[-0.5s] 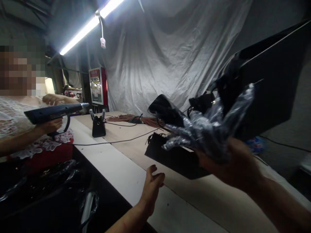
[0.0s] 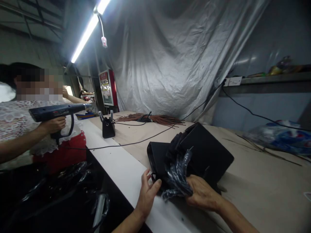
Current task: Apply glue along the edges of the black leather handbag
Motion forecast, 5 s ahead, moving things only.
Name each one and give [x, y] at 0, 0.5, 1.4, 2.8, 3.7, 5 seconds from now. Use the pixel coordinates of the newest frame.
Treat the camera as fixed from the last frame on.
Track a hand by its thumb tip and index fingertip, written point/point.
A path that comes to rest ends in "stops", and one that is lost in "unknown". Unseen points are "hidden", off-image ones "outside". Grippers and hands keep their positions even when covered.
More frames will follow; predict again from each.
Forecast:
bunch of black handbags: [182, 162] [182, 160] [173, 164] [183, 160] stops
black leather handbag: [204, 155] [199, 153] [195, 163] [187, 156] [205, 171] hidden
left hand: [157, 179]/[149, 170] [163, 189]/[151, 168] [168, 219]/[166, 183] [172, 186]/[177, 177] [243, 158]/[232, 150] unknown
right hand: [190, 198]/[191, 194] [174, 187]/[178, 186] [194, 193]/[203, 171] outside outside unknown

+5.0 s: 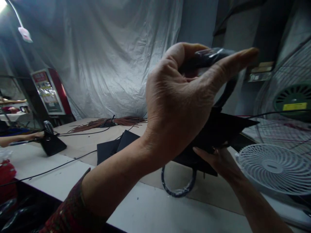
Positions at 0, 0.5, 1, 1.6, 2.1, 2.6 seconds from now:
black leather handbag: [214, 139] [177, 184] [171, 197] [162, 202] [158, 202] [153, 210]
left hand: [252, 56]/[228, 63] [158, 123]/[153, 124] [184, 188]/[171, 163] [170, 185]/[168, 181] [149, 177]/[149, 179] [169, 201]/[169, 194]

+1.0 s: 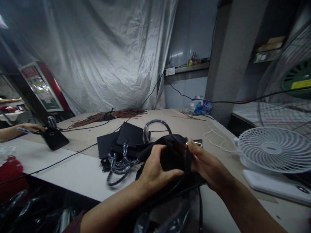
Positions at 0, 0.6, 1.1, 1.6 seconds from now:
black leather handbag: [170, 181] [161, 186] [158, 187] [153, 194]
left hand: [182, 173]/[170, 151] [168, 171]/[167, 168] [148, 165]/[149, 166] [168, 185]/[168, 179]
right hand: [185, 140]/[167, 144] [155, 181]/[153, 174] [168, 156]/[165, 171] [152, 164]/[161, 178]

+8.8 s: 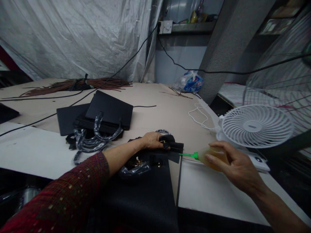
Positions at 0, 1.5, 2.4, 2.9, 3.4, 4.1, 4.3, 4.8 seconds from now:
glue bottle with green nozzle: [213, 158] [211, 159] [209, 156] [210, 159] [211, 163] [212, 158] [214, 160] [214, 168]
right hand: [206, 155]/[209, 148] [203, 160]/[205, 153] [202, 159]/[203, 153] [203, 162]/[203, 156] [204, 164]/[203, 158] [205, 160]/[205, 155] [206, 161]/[206, 155] [209, 170]/[207, 164]

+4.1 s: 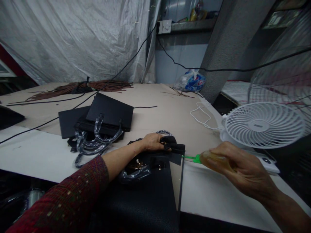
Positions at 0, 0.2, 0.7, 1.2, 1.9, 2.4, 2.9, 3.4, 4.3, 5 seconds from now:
glue bottle with green nozzle: [215, 161] [217, 162] [217, 170] [216, 169] [216, 162] [216, 164] [218, 172] [218, 173] [223, 190] [223, 197]
right hand: [207, 162]/[207, 157] [209, 163]/[209, 157] [212, 173]/[210, 166] [209, 169]/[207, 163] [209, 161]/[208, 155] [210, 165]/[210, 160] [211, 172]/[209, 166] [213, 174]/[211, 169] [218, 191]/[214, 183] [219, 197]/[213, 187]

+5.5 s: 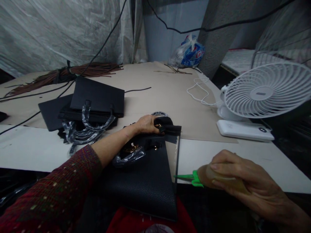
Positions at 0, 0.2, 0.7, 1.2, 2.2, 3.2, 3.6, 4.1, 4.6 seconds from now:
black leather handbag: [139, 172] [138, 171] [138, 172] [138, 172] [138, 172] [137, 170] [138, 166] [155, 133] [154, 155]
glue bottle with green nozzle: [220, 178] [218, 167] [220, 182] [222, 188] [222, 185] [226, 190] [241, 189] [263, 174] [237, 165]
left hand: [162, 134]/[163, 126] [163, 134]/[163, 126] [163, 135]/[162, 126] [163, 135]/[162, 127] [163, 135]/[161, 127] [163, 136]/[161, 127] [161, 128]/[160, 122] [162, 99]/[161, 90] [159, 129]/[167, 123]
right hand: [215, 175]/[208, 166] [215, 171]/[210, 161] [219, 183]/[213, 172] [220, 187]/[211, 176] [218, 185]/[213, 179] [217, 186]/[216, 182] [230, 186]/[229, 178] [249, 173]/[259, 161] [229, 163]/[232, 157]

